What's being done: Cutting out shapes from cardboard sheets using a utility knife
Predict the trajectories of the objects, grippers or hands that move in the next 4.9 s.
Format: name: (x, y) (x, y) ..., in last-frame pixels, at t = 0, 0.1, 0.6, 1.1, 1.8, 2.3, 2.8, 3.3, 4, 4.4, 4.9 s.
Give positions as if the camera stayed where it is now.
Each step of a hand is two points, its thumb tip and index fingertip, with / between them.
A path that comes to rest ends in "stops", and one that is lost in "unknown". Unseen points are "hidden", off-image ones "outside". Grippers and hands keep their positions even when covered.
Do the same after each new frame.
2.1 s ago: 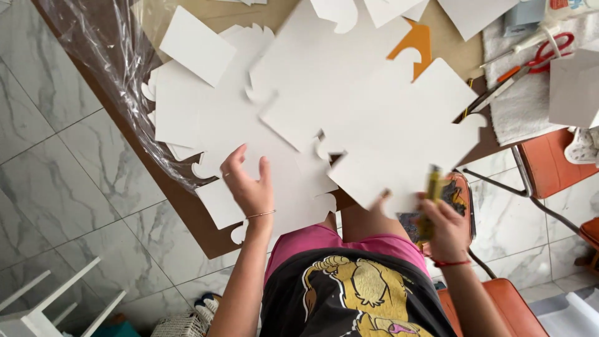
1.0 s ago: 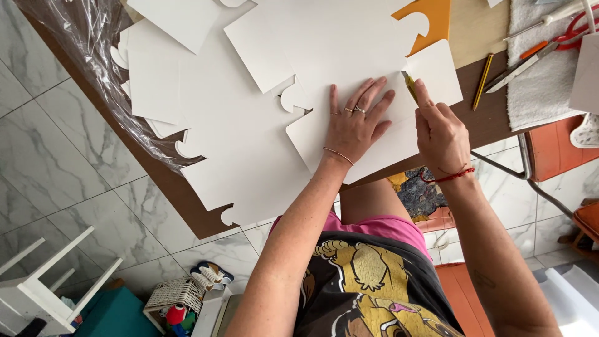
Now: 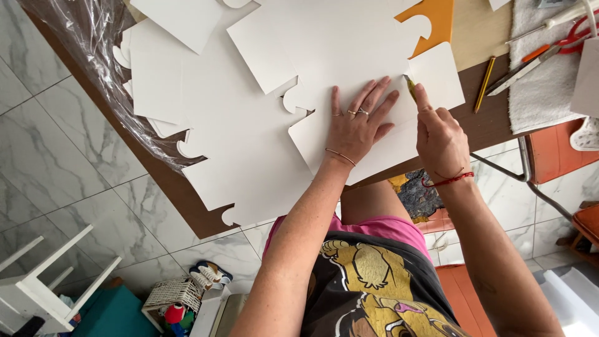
yellow utility knife: (413, 91) (412, 91) (417, 104) (422, 120) (426, 130) (481, 82) (408, 169) (369, 189) (436, 144) (439, 132) (429, 131)
white die-cut cardboard sheet: (334, 53) (334, 53) (334, 53) (334, 53) (334, 53) (334, 53) (343, 87) (404, 75) (404, 58) (404, 64) (401, 73)
left hand: (394, 119)/(399, 91) (394, 120)/(398, 90) (395, 119)/(398, 90) (395, 119)/(396, 92) (394, 121)/(396, 93) (303, 141)/(287, 122) (265, 137)/(256, 134) (319, 37)/(312, 25) (336, 22)/(328, 18) (311, 47)/(341, 61) (306, 130)/(314, 104)
right hand: (423, 117)/(417, 88) (425, 119)/(417, 90) (428, 132)/(421, 104) (433, 148)/(425, 119) (437, 157)/(429, 130) (477, 101)/(468, 104) (413, 186)/(405, 184) (370, 202)/(366, 184) (436, 153)/(440, 131) (442, 140)/(441, 107) (428, 140)/(430, 132)

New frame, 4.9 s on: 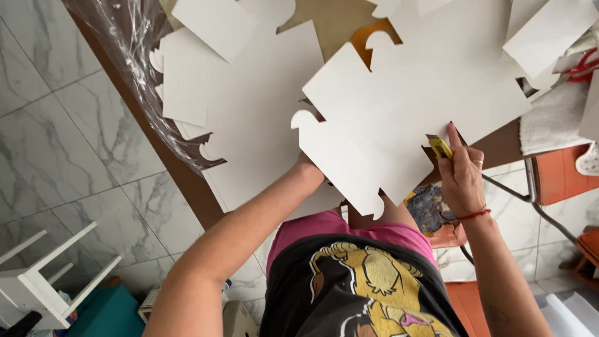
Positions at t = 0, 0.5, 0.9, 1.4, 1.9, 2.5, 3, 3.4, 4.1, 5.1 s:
yellow utility knife: (441, 149) (437, 141) (428, 137) (380, 104) (376, 102) (378, 104) (380, 109) (383, 115) (392, 130) (402, 151)
white die-cut cardboard sheet: (416, 94) (408, 90) (407, 83) stops
left hand: (330, 143)/(337, 119) (296, 147)/(296, 133) (284, 117)/(290, 96) (373, 137)/(354, 86) stops
right hand: (440, 157)/(442, 150) (435, 152)/(437, 152) (425, 149)/(430, 143) (392, 122)/(386, 96) (389, 122)/(382, 96) (392, 123)/(382, 98) (395, 127)/(385, 105) (398, 135)/(390, 111) (406, 149)/(398, 126) (415, 170)/(406, 147)

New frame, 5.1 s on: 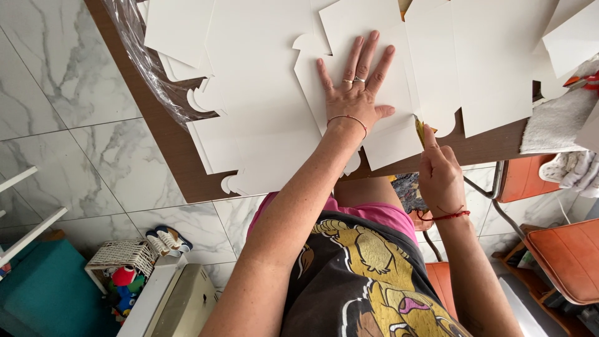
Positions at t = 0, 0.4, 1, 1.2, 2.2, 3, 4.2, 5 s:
yellow utility knife: (421, 133) (422, 135) (421, 137) (430, 142) (485, 95) (438, 102) (436, 99) (470, 116)
white die-cut cardboard sheet: (437, 56) (437, 56) (437, 56) (437, 56) (400, 60) (397, 51) (402, 48) (410, 48)
left hand: (394, 111)/(391, 49) (394, 111)/(391, 49) (393, 112)/(391, 50) (394, 113)/(393, 48) (301, 74)/(301, 84) (404, 112)/(434, 76) (403, 112)/(431, 75) (394, 99)/(418, 76)
right hand: (431, 155)/(428, 128) (431, 159)/(428, 132) (431, 162)/(427, 131) (437, 163)/(434, 132) (475, 106)/(471, 97) (428, 121)/(452, 95) (425, 121)/(449, 94) (463, 132)/(457, 129)

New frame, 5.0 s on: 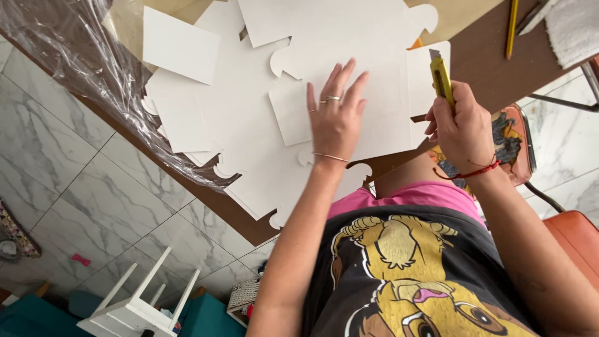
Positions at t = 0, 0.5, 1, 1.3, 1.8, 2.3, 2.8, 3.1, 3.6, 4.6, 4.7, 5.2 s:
yellow utility knife: (442, 82) (427, 98) (421, 96) (422, 94) (419, 109) (416, 108) stops
white die-cut cardboard sheet: (351, 54) (348, 60) (346, 57) (346, 57) (348, 57) (360, 89) stops
left hand: (363, 101)/(367, 76) (331, 118)/(313, 96) (346, 107)/(325, 92) (342, 104)/(325, 91) (362, 104)/(328, 83) (371, 101)/(334, 91) stops
right hand: (442, 101)/(437, 100) (427, 112)/(422, 103) (420, 107)/(417, 102) (420, 107)/(417, 98) (433, 118)/(417, 101) (435, 108)/(412, 100) stops

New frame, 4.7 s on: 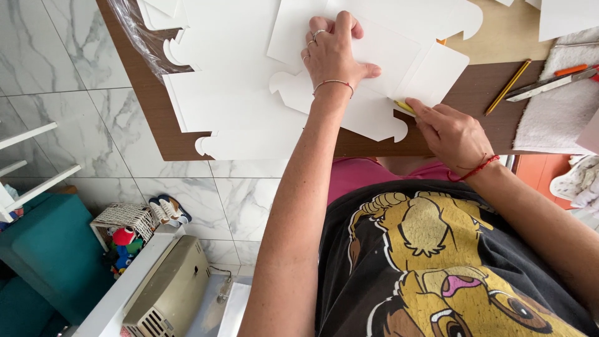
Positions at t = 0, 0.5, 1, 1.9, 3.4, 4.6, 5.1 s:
yellow utility knife: (405, 106) (404, 105) (406, 106) (462, 84) (419, 66) (408, 105) (406, 106)
left hand: (375, 76)/(351, 37) (375, 76)/(351, 36) (375, 75)/(351, 36) (378, 72)/(348, 33) (362, 64)/(347, 34) (382, 103)/(366, 53) (381, 104)/(365, 53)
right hand: (422, 118)/(409, 101) (421, 117)/(408, 100) (423, 120)/(409, 100) (451, 101)/(444, 98) (401, 85)/(414, 83) (427, 114)/(412, 92) (424, 119)/(408, 100)

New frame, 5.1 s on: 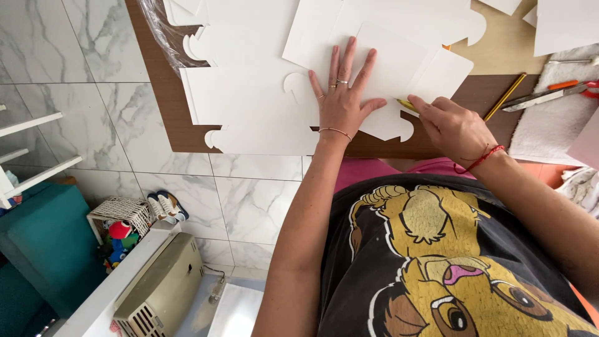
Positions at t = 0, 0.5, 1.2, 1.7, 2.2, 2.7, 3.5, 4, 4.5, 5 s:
yellow utility knife: (409, 105) (408, 105) (412, 106) (442, 67) (430, 56) (464, 51) (498, 29) (411, 45) (425, 41) (423, 33)
white die-cut cardboard sheet: (404, 24) (404, 24) (404, 24) (404, 24) (404, 24) (424, 4) (457, 1) outside stops
left hand: (385, 103)/(373, 52) (384, 103)/(373, 52) (385, 102)/(373, 50) (390, 100)/(360, 42) (391, 100)/(355, 41) (381, 80)/(375, 55) (386, 82)/(399, 30) (386, 83)/(402, 30) (379, 86)/(396, 28) (374, 90)/(390, 34)
right hand: (425, 117)/(411, 99) (424, 119)/(411, 99) (430, 121)/(417, 102) (419, 75)/(429, 65) (408, 73)/(421, 69) (429, 78)/(453, 76) (490, 48)/(513, 8) (410, 67)/(421, 34) (431, 58)/(426, 33) (454, 33)/(427, 25)

